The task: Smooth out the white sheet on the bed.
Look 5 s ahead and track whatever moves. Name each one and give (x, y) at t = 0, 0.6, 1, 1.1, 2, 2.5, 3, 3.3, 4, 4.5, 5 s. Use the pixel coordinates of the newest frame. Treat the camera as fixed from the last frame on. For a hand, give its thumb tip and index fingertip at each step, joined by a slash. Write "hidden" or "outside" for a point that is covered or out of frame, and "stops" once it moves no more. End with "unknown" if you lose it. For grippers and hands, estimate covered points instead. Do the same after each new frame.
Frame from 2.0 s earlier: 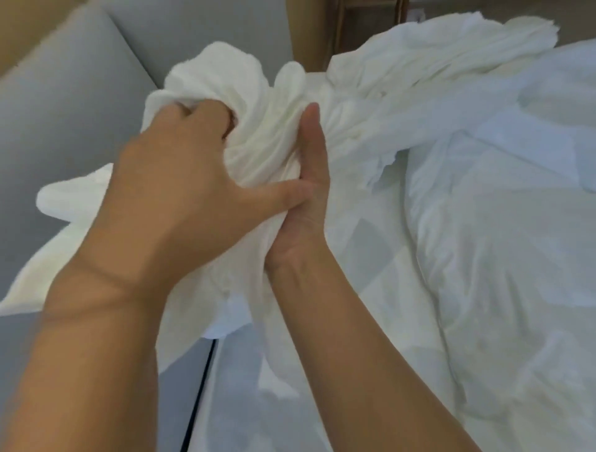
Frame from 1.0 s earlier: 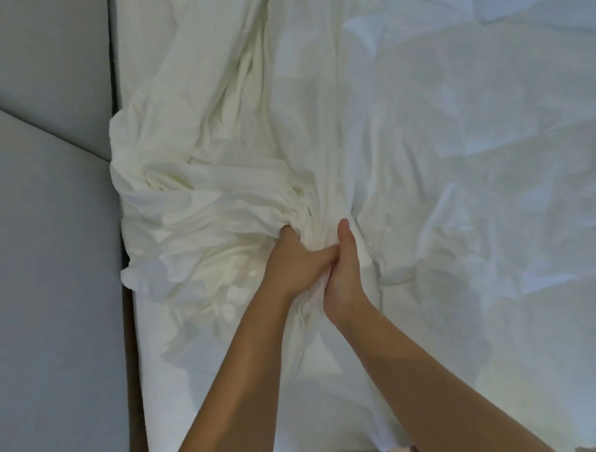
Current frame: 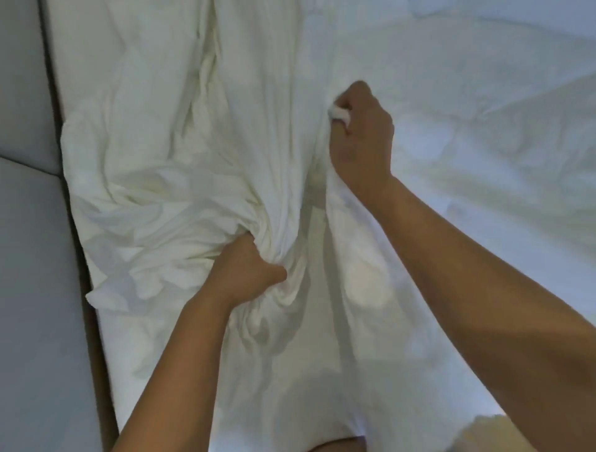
crumpled off-white sheet (duvet cover): (219, 177) (224, 184) (227, 195) (229, 192) (188, 161) (198, 170) (203, 194) (204, 199) (212, 194) (226, 209) (201, 199)
large bluish-white duvet: (475, 168) (456, 136) (458, 161) (463, 154) (387, 128) (395, 144) stops
left hand: (286, 270)/(274, 246) (299, 261)/(277, 241) (300, 261)/(287, 235) (294, 260)/(285, 233) (255, 243)/(241, 227) (259, 245)/(273, 239) (253, 270)/(254, 255) (247, 256)/(253, 265) (235, 247)/(243, 250) (259, 274)/(260, 276) (215, 243)/(226, 261)
right hand: (347, 117)/(337, 114) (340, 238)/(328, 199) (340, 267)/(343, 250) (351, 223)/(354, 220) (270, 222)/(265, 224) (236, 267)/(232, 242) (271, 271)/(253, 251) (272, 270)/(255, 255) (287, 258)/(290, 243) (297, 276)/(291, 256) (282, 232)/(300, 221)

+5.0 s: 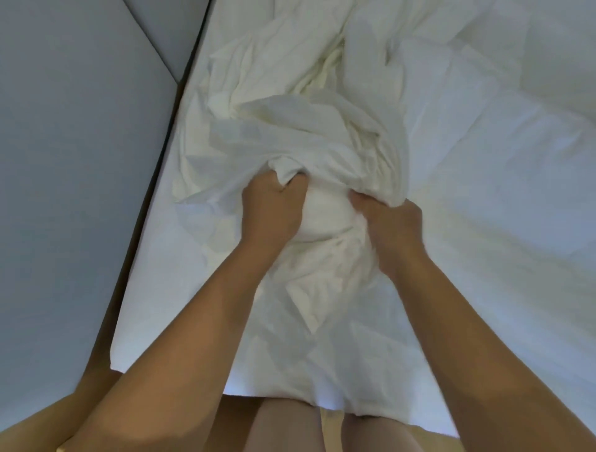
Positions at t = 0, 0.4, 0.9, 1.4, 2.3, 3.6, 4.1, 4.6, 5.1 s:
crumpled off-white sheet (duvet cover): (307, 135) (315, 221) (300, 212) (305, 212) (295, 215) (425, 131) (481, 101) (510, 84) (495, 94)
left hand: (299, 173)/(297, 191) (274, 303)/(278, 311) (296, 250)/(294, 258) (317, 261)/(303, 260) (275, 309)/(244, 306) (400, 155)/(395, 178) (570, 140)/(557, 179) (482, 89)/(483, 110) (484, 113)/(425, 145)
right hand: (350, 189)/(366, 188) (372, 288)/(396, 273) (321, 264)/(328, 272) (346, 274)/(362, 260) (323, 259)/(331, 248) (456, 169)/(446, 173) (516, 112)/(504, 143) (543, 106)/(475, 129) (541, 147)/(556, 132)

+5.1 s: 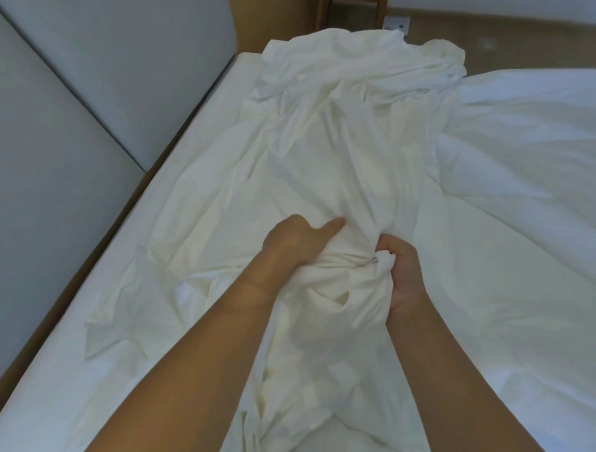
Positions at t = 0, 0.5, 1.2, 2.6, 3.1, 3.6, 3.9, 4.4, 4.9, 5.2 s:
crumpled off-white sheet (duvet cover): (335, 200) (338, 187) (340, 183) (339, 191) (341, 180) (341, 210) (332, 219) (356, 227) (337, 227) (342, 236)
left hand: (337, 214)/(306, 236) (374, 223)/(364, 245) (382, 208)/(372, 234) (354, 207)/(336, 241) (352, 214)/(357, 225) (334, 208)/(309, 211) (306, 251)/(296, 265) (355, 199)/(334, 223) (327, 253)/(294, 265) (323, 237)/(302, 261)
right hand: (369, 249)/(365, 237) (376, 211)/(342, 210) (377, 200)/(346, 220) (349, 228)/(333, 232) (347, 221)/(324, 225) (348, 242)/(325, 239) (366, 232)/(337, 230) (363, 228)/(331, 234) (375, 249)/(348, 256) (373, 253)/(329, 258)

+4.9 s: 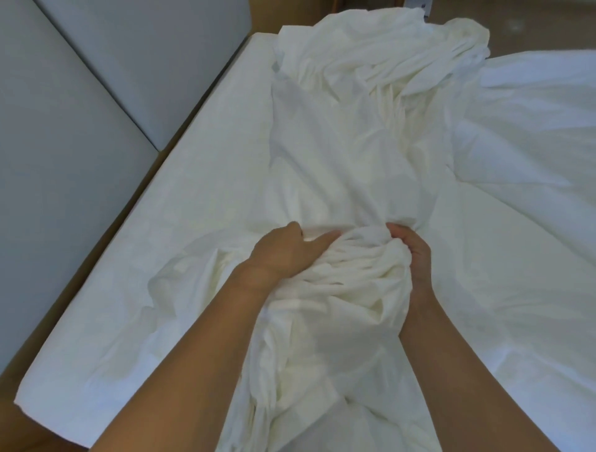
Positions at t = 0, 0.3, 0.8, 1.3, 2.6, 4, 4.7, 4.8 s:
crumpled off-white sheet (duvet cover): (345, 205) (348, 211) (348, 217) (359, 203) (298, 192) (280, 183) (293, 173) (289, 176)
left hand: (334, 230)/(301, 242) (330, 213)/(308, 234) (337, 244)/(306, 254) (358, 223)/(354, 229) (287, 214)/(275, 201) (257, 206)/(246, 191) (317, 193)/(312, 204) (284, 193)/(285, 206)
right hand: (381, 226)/(354, 231) (378, 227)/(335, 233) unknown

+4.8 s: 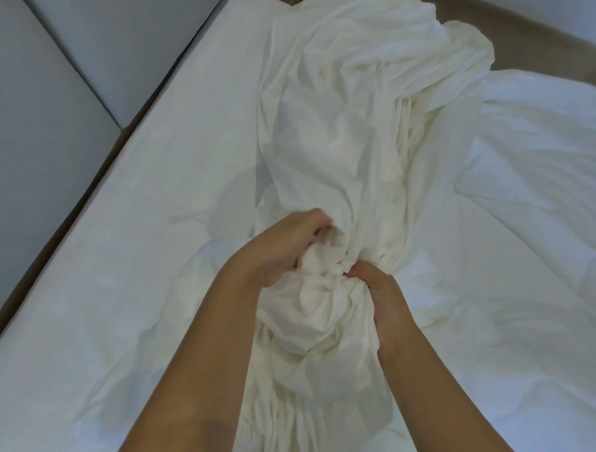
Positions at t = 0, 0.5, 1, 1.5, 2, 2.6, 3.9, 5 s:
crumpled off-white sheet (duvet cover): (340, 200) (337, 212) (312, 229) (311, 238) (328, 241) (362, 249) (352, 294) (347, 334)
left hand: (333, 220)/(336, 236) (320, 239)/(318, 256) (217, 202)/(218, 215) (263, 225)/(232, 216) (262, 192)/(250, 187) (327, 204)/(325, 204) (325, 353)/(293, 317) outside/(296, 442)
right hand: (336, 272)/(327, 260) (332, 251)/(317, 249) (325, 252)/(310, 254) (344, 258)/(330, 262) (349, 261)/(336, 262) (420, 306)/(395, 294) (376, 332)/(386, 333) (395, 424)/(380, 399)

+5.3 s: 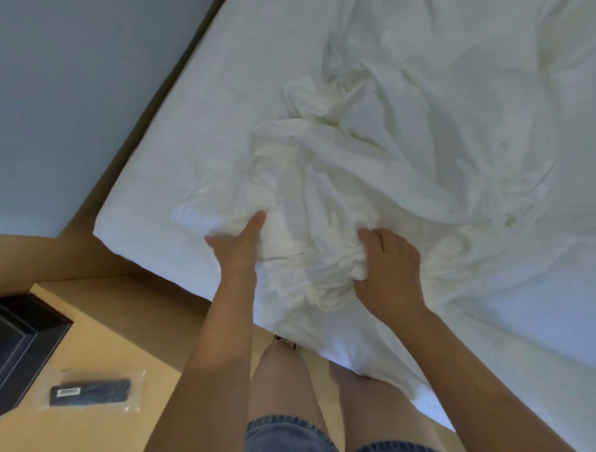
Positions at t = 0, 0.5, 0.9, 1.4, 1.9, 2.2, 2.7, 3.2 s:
crumpled off-white sheet (duvet cover): (382, 168) (385, 174) (392, 169) (392, 165) (388, 158) (396, 134) (361, 115) (374, 203)
left hand: (266, 211)/(224, 226) (301, 201)/(289, 214) (337, 195)/(321, 191) (323, 206)/(308, 198) (334, 176)/(320, 177) (333, 140)/(323, 132) (260, 147)/(249, 141) (228, 289)/(230, 292)
right hand: (363, 276)/(365, 233) (335, 277)/(367, 276) (335, 246)/(356, 236) (342, 230)/(357, 226) (348, 229)/(351, 222) (370, 208)/(370, 207) (349, 220)/(367, 208) (396, 319)/(419, 306)

